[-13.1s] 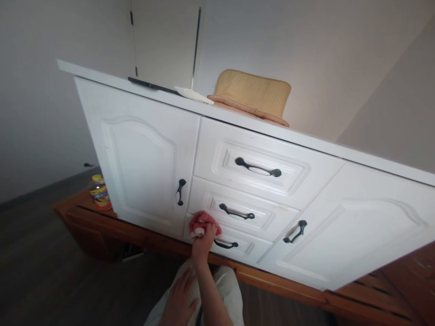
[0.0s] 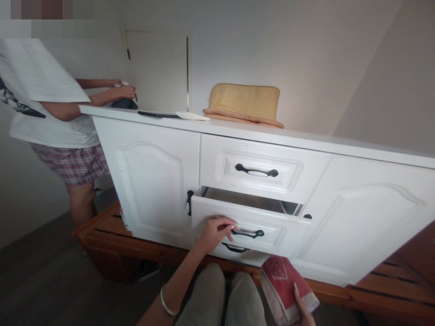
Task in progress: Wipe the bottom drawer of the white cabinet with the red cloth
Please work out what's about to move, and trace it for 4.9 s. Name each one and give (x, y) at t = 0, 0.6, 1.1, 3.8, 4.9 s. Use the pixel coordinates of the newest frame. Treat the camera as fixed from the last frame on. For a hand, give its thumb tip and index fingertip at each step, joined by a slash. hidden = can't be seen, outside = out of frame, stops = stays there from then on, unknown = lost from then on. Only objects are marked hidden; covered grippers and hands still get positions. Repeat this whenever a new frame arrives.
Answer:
red cloth with white border: (285, 288) (307, 243) (230, 204) outside outside
white drawer with black handle: (236, 251) (236, 251) (236, 251) (242, 245) (241, 240)
white drawer with black handle: (247, 229) (248, 214) stops
left hand: (234, 226)/(236, 227) (231, 233)/(235, 238) (210, 308)/(214, 304) (240, 249)/(242, 252) (239, 253)/(242, 251)
right hand: (293, 284)/(287, 270) (300, 252)/(305, 246) (228, 221)/(218, 201) outside outside

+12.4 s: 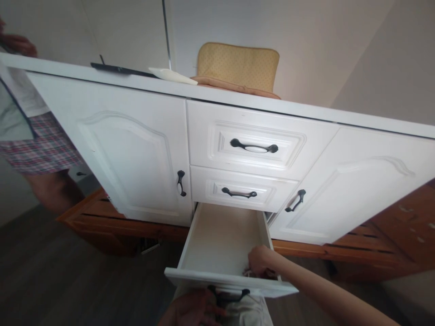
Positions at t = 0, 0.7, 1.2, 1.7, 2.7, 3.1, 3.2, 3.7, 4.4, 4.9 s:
red cloth with white border: (265, 273) (335, 278) (302, 269) (268, 246) (211, 207) (202, 221) (210, 226) (269, 212) (240, 278) (239, 278)
white drawer with black handle: (230, 286) (232, 287) (233, 255) (233, 222) stops
left hand: (207, 291)/(222, 298) (228, 304)/(229, 310) (229, 258)/(226, 267) (232, 220)/(224, 230) (214, 262)/(218, 268) (213, 263)/(216, 267) (213, 262)/(215, 269) (214, 261)/(215, 270) (214, 261)/(215, 271) (222, 201)/(227, 204)
right hand: (257, 267)/(253, 263) (339, 292)/(336, 282) (309, 265)/(308, 263) unknown

